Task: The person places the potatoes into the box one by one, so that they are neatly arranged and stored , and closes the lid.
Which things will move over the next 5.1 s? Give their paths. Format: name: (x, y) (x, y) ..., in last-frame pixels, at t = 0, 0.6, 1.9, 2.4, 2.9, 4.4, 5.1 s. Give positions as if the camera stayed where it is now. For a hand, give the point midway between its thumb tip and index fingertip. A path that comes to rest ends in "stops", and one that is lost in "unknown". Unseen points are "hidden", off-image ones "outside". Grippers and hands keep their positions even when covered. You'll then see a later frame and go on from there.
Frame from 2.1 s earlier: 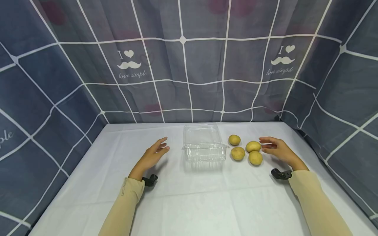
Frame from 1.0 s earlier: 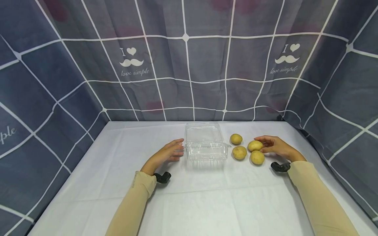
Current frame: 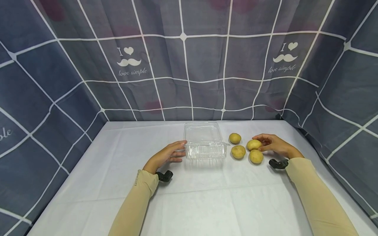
oval yellow potato: (254, 145) (253, 144) (256, 140) (254, 139) (252, 140) (241, 142) (236, 143)
left hand: (183, 144) (184, 147) (186, 152) stops
right hand: (256, 146) (256, 145) (258, 141) (257, 139) (254, 140) (244, 142) (239, 143)

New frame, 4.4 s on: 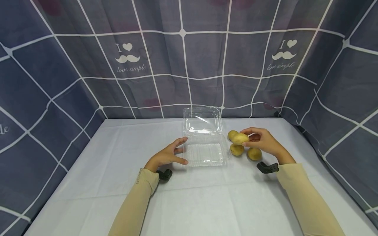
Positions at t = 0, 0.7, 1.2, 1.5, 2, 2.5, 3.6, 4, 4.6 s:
oval yellow potato: (240, 139) (235, 141) (231, 142) (229, 142) (224, 143) (220, 143) (209, 147) (205, 147) (201, 148)
right hand: (242, 140) (238, 141) (234, 143) (232, 143) (227, 144) (222, 144) (211, 148) (207, 148) (203, 149)

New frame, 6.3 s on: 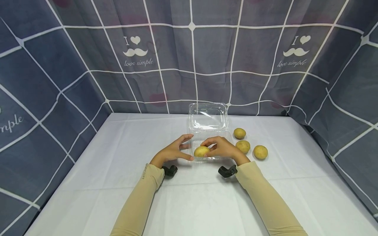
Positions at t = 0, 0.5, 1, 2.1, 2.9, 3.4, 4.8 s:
right hand: (201, 153) (200, 154) (200, 153) (201, 150) (210, 142) (218, 142) (244, 136)

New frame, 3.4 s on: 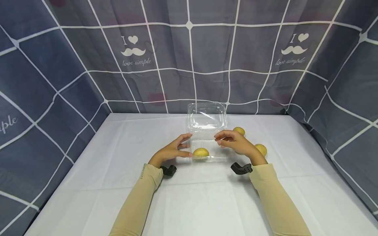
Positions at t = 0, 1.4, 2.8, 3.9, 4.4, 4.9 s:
right hand: (216, 141) (243, 135) (258, 141) (260, 151) stops

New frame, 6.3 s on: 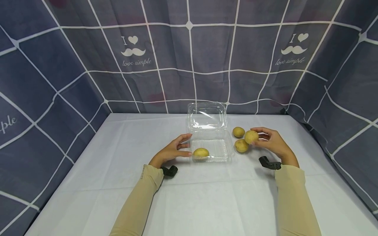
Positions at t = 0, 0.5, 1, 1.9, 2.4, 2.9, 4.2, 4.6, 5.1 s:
round yellow potato: (251, 137) (246, 136) (241, 135) (230, 138) (224, 138) (219, 139) (208, 141) (205, 141) (201, 141)
right hand: (252, 137) (247, 135) (242, 135) (230, 137) (224, 138) (219, 140) (208, 141) (205, 140) (200, 139)

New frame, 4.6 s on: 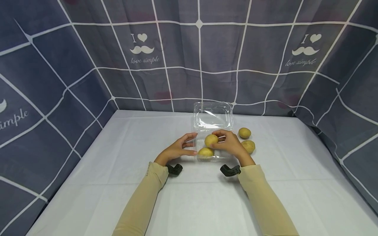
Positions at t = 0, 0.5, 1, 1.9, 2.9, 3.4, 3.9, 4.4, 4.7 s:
round yellow potato: (211, 141) (207, 140) (205, 141) stops
right hand: (211, 140) (206, 139) (204, 140) (201, 142) (208, 139) (212, 138) (222, 135) (229, 135) (236, 134)

